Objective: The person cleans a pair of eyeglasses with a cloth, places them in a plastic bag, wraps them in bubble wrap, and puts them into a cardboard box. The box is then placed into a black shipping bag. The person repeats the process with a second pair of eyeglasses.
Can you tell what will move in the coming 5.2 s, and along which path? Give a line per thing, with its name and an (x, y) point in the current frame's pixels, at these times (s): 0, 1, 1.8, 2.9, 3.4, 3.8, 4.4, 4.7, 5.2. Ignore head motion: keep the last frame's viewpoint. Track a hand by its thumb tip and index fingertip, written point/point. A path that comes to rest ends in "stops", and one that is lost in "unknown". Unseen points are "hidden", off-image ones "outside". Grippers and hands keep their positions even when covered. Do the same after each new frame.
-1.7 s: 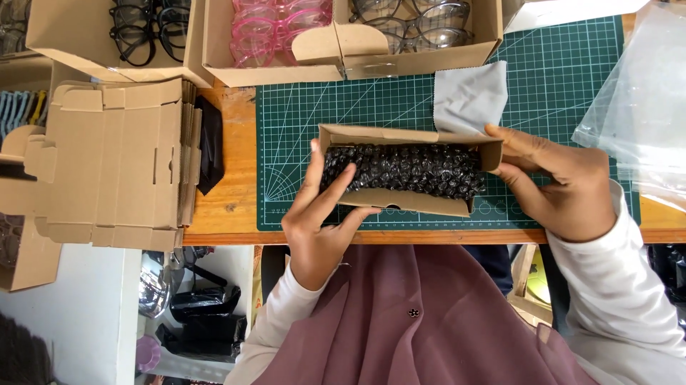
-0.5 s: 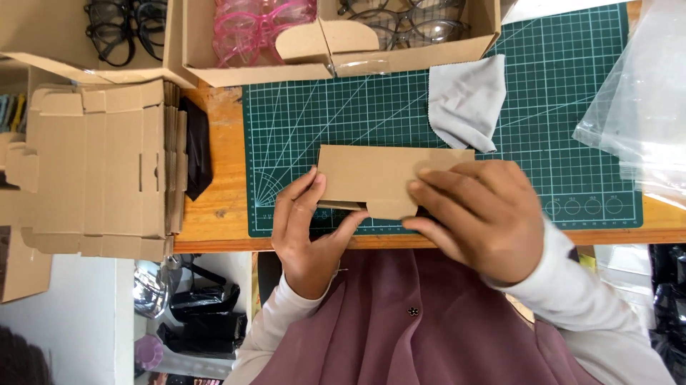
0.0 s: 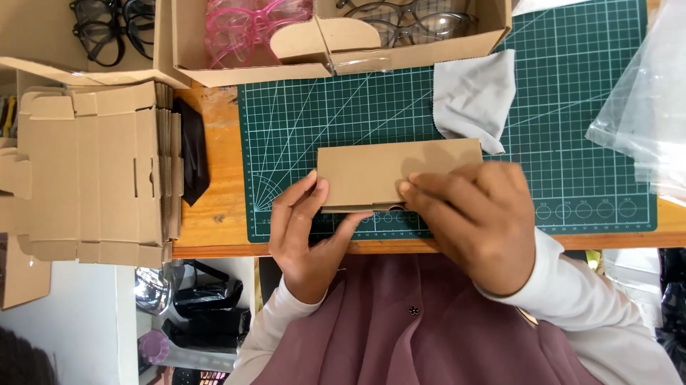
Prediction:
small brown cardboard box: (400, 176) (471, 206) (670, 272) (646, 257) (603, 245) (590, 311) (594, 219) (573, 232) (543, 242)
black plastic shipping bag: hidden outside outside outside outside (431, 105) (467, 118) (490, 173) (459, 177)
left hand: (368, 208)/(323, 187) (434, 223)/(464, 192) outside outside outside (406, 233)/(443, 213) (473, 228)/(495, 217) (528, 297)/(561, 291) (499, 292)/(482, 193)
right hand: (408, 197)/(403, 188) (462, 222)/(461, 216) (654, 306)/(674, 290) (619, 293)/(654, 275) (595, 293)/(617, 268) (611, 366)/(649, 333) (576, 261)/(595, 237) (549, 274)/(557, 257) (510, 260)/(543, 253)

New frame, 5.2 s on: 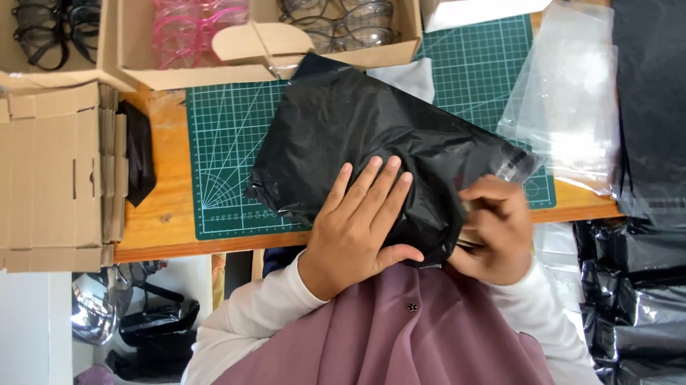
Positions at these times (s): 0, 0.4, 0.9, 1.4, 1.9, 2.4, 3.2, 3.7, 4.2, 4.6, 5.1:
small brown cardboard box: (464, 219) (475, 216) (469, 235) hidden hidden hidden hidden hidden hidden hidden hidden
black plastic shipping bag: (381, 155) (375, 154) (370, 165) (355, 173) (372, 169) (365, 179) (361, 179) (355, 192) (350, 176) (344, 184) (352, 180)
left hand: (427, 262)/(409, 176) (413, 227)/(416, 185) (432, 247)/(417, 180) (429, 259)/(421, 182) (346, 189)/(342, 162) (368, 214)/(336, 166) (268, 218)/(312, 180) (319, 269)/(291, 200) (309, 204)/(211, 130) (291, 183)/(248, 126) (336, 213)/(328, 149)
right hand: (439, 237)/(465, 229) (477, 253)/(473, 220) (477, 220)/(470, 229) (439, 199)/(422, 177) (429, 199)/(419, 166) (476, 208)/(485, 166) (381, 217)/(349, 199) (397, 248)/(389, 187) (408, 178)/(400, 132) (390, 173)/(383, 130) (390, 176)/(382, 129)

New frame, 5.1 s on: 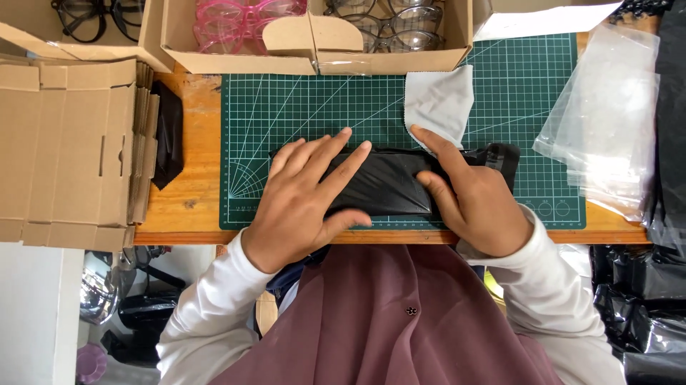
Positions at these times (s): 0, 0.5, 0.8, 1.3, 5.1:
black plastic shipping bag: (386, 182) (407, 175) (411, 175) (411, 189) hidden
left hand: (367, 214)/(366, 148) (368, 228)/(365, 142) (374, 218)/(366, 143) (401, 234)/(381, 147) (411, 174)/(424, 164)
right hand: (423, 181)/(421, 133) (518, 146)/(539, 105) (489, 205)/(495, 163) (463, 201)/(466, 158) unknown

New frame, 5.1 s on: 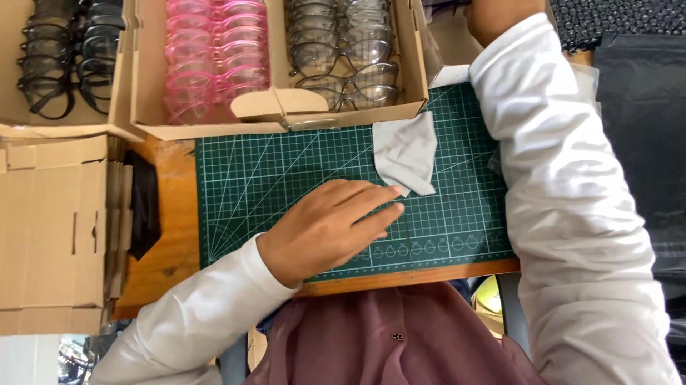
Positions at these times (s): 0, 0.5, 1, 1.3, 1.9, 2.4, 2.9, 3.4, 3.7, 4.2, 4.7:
purple-tinted eyeglasses with black arms: hidden hidden (374, 92) (382, 183) (415, 171) (400, 145) (390, 159) (391, 161) (392, 175) (390, 160) (381, 160)
left hand: (385, 220)/(396, 211) (381, 197)/(393, 188) (362, 167)/(341, 122) (351, 162)/(351, 137) (364, 160)/(361, 159) (355, 147)/(357, 147) (340, 160)/(343, 154) (346, 178)/(348, 167) (355, 181)/(357, 171) (331, 187)/(344, 175) (311, 188)/(321, 171)

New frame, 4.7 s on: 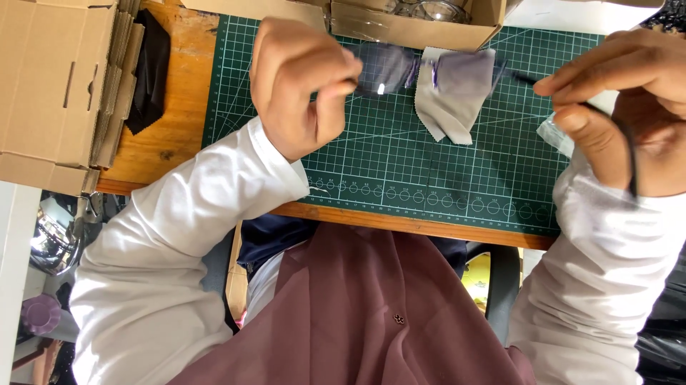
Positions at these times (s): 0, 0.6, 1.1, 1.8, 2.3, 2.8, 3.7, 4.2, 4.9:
purple-tinted eyeglasses with black arms: (427, 73) (434, 132) (449, 133) (430, 94) (452, 30) (430, 78) (452, 26) (456, 64) (428, 62)
left hand: (339, 75)/(355, 63) (352, 60)/outside (362, 69)/(397, 5) (368, 56)/(378, 47) (352, 48)/(370, 61) (349, 73)/(361, 79) (369, 78)/(371, 103) (377, 101)/(381, 119) (390, 123)/(399, 123)
right hand: (556, 106)/(570, 93) (525, 63)/(519, 6) (539, 60)/(531, 16) (566, 47)/(656, 35) (581, 110)/(592, 103) (567, 131)/(575, 140) (594, 130)/(613, 138) (627, 119)/(643, 142) (564, 37)/(607, 42)

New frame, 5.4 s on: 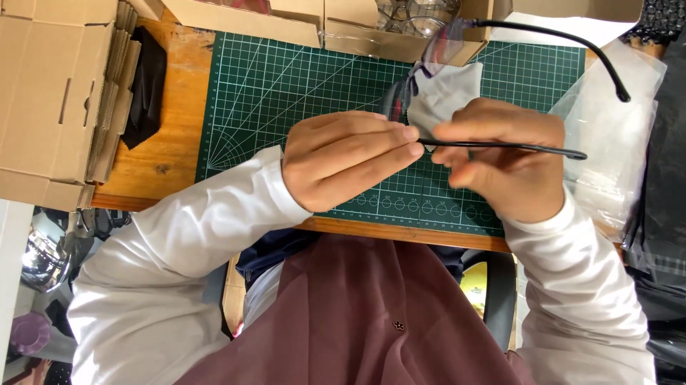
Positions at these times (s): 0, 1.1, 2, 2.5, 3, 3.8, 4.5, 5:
purple-tinted eyeglasses with black arms: (420, 73) (421, 166) (450, 165) (448, 182) (454, 194) (449, 195) (414, 198) (435, 157)
left hand: (409, 149)/(420, 144) (381, 76)/(412, 59) (377, 113)/(398, 66) (372, 138)/(395, 40) (375, 127)/(399, 111) (370, 95)/(366, 132) (330, 51)/(372, 111) (374, 108)/(376, 115)
right hand: (450, 172)/(440, 131) (557, 121)/(568, 154) (544, 53)/(537, 93) (536, 57)/(527, 95) (562, 60)/(546, 101) (571, 65)/(549, 106) (521, 96)/(508, 115) (537, 90)/(538, 83)

